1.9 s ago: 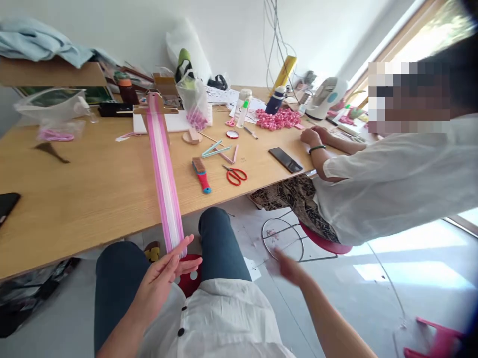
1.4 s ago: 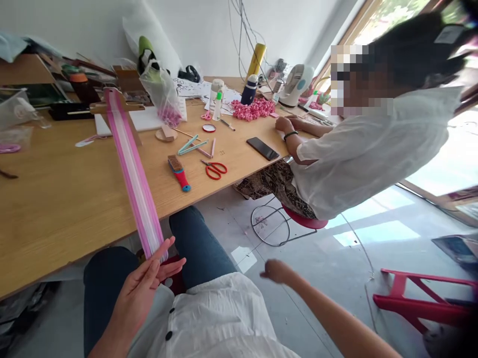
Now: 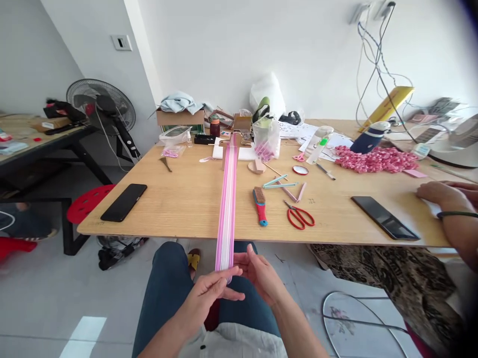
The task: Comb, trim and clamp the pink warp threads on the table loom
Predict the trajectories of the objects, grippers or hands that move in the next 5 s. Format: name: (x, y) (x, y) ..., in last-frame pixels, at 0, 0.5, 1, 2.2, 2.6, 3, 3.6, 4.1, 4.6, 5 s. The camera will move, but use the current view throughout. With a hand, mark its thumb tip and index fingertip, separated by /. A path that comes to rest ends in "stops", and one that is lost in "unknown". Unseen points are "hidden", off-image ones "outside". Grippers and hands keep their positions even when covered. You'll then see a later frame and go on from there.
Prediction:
red and blue bristle brush: (260, 206) (260, 206) (260, 206) (239, 301) (234, 300) (231, 302) (234, 300) (237, 297) stops
left hand: (227, 276)/(240, 269) (237, 279)/(249, 271) (235, 278)/(247, 272) (223, 277)/(248, 273) (232, 279)/(246, 280) (235, 276)/(243, 301) (237, 275)/(248, 284) (237, 275)/(240, 298) (238, 277)/(234, 297) (237, 275)/(239, 298)
right hand: (249, 244)/(231, 260) (253, 250)/(233, 273) (265, 245)/(253, 249) (233, 321)/(236, 304) (244, 304)/(252, 313) (246, 281)/(248, 305) (243, 314)/(256, 335) (251, 306)/(255, 333) (245, 282)/(248, 297) (262, 314)/(269, 346)

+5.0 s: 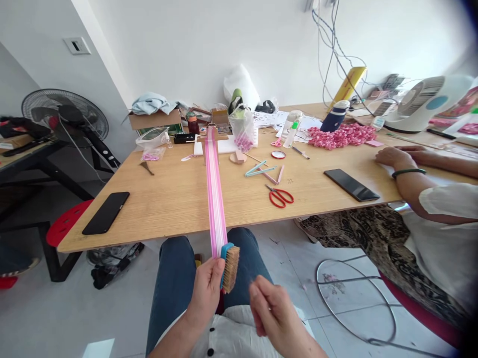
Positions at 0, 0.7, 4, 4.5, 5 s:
red and blue bristle brush: (227, 276) (227, 277) hidden hidden (214, 281)
right hand: (249, 286)/(258, 311) (239, 273)/(242, 286) (392, 322)/(350, 291) (362, 287)/(334, 287) (312, 274)/(317, 284)

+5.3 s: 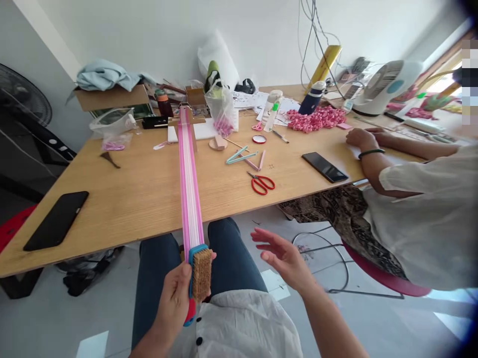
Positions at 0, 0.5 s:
right hand: (260, 252)/(253, 232) (289, 254)/(278, 269)

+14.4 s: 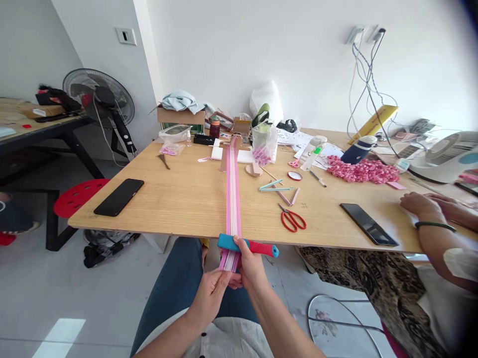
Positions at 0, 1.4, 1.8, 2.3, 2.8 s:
red and blue bristle brush: (249, 247) (253, 271) (253, 275) (251, 276) (249, 279)
left hand: (232, 270)/(243, 281) (191, 245)/(193, 260) (185, 244)/(187, 243) (218, 248)/(241, 257) (226, 250)/(246, 265)
right hand: (236, 235)/(235, 239) (240, 257)/(237, 260) (240, 261)/(234, 263) (237, 263)/(231, 265) (236, 265)/(228, 265)

